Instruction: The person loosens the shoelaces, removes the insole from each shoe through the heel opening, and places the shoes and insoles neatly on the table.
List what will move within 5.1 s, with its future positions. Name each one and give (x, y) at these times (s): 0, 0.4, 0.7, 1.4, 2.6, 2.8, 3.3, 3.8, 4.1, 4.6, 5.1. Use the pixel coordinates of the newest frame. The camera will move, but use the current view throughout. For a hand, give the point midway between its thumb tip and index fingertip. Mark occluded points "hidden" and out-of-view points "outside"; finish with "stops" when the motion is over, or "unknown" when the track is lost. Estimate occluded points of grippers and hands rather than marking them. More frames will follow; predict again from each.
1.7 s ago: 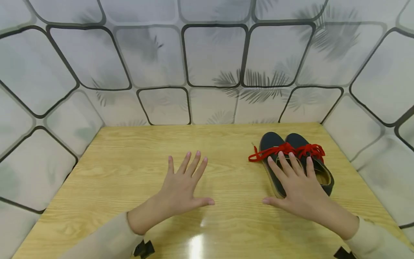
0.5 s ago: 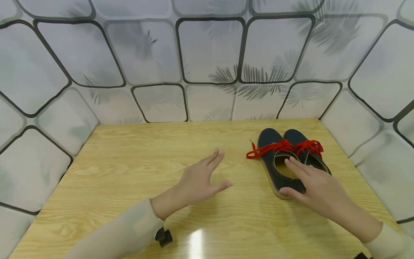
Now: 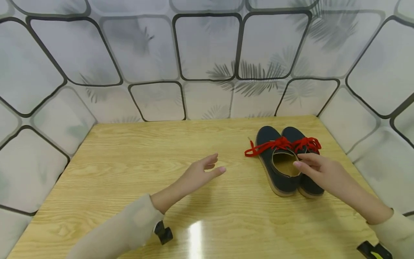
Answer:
navy shoe with red laces: (277, 160) (277, 160) (277, 160) (277, 160) (286, 157) (285, 156) (284, 155) (281, 158) (279, 160) (277, 161) (267, 162)
red shoelace: (272, 145) (272, 145) (272, 145) (272, 145) (275, 143) (276, 143) (275, 142) (273, 145) (272, 147) (269, 148) (260, 148)
left hand: (222, 160) (223, 160) (228, 161) (246, 160) (276, 162) (275, 162) (273, 162) (268, 163) (267, 165) (263, 166) (255, 167)
right hand: (295, 161) (302, 162) (303, 165) (305, 176) (304, 174) (304, 174) (301, 169) (295, 171) (292, 169) (288, 169) (280, 170)

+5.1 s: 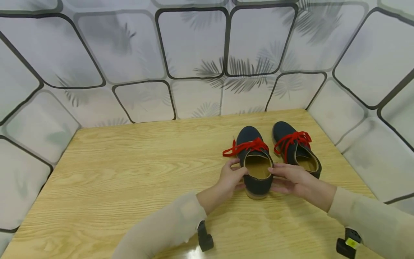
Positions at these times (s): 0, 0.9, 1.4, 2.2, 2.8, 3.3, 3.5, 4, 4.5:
navy shoe with red laces: (255, 161) (242, 162) (236, 163) (230, 169) (227, 173) (225, 177) (224, 178) (221, 179) (221, 179)
red shoelace: (250, 145) (238, 147) (232, 148) (226, 154) (222, 158) (221, 160) (220, 161) (216, 162) (216, 162)
left hand: (245, 165) (231, 165) (225, 167) (219, 174) (214, 180) (212, 184) (211, 185) (208, 186) (208, 186)
right hand: (270, 167) (254, 169) (247, 171) (243, 177) (239, 182) (237, 186) (237, 186) stops

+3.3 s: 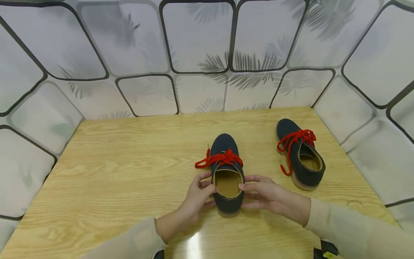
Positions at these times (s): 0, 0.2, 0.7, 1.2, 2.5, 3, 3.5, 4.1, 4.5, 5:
right hand: (239, 183) (239, 184) (235, 185) (236, 185) (240, 176) (237, 158) (230, 151) (225, 150) (225, 142) (223, 138)

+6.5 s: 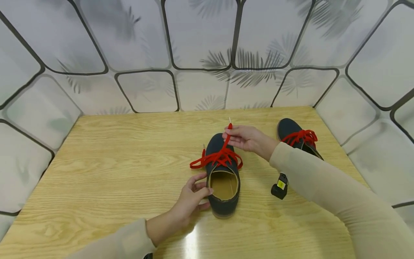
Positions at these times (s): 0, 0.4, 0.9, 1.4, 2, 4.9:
right hand: (226, 129) (231, 122) (239, 118) (244, 109) (257, 101) unknown

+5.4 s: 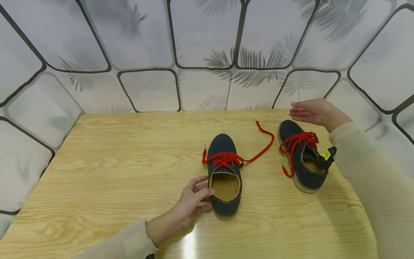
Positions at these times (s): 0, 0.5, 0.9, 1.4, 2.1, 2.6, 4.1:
right hand: (289, 104) (278, 114) (260, 121) (242, 131) (221, 143) (216, 155) (212, 106)

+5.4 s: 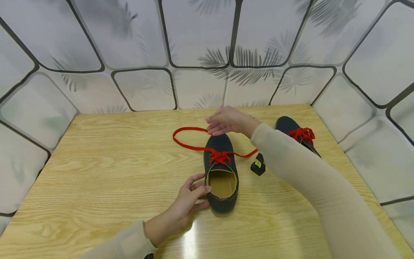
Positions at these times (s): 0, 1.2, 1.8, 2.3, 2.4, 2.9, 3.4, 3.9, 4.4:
left hand: (207, 180) (207, 180) (207, 179) (208, 180) (207, 180) (207, 181) (211, 186) stops
right hand: (206, 121) (229, 145) (228, 157) (228, 156) (229, 154) (227, 155) (232, 158) (233, 149) (231, 155)

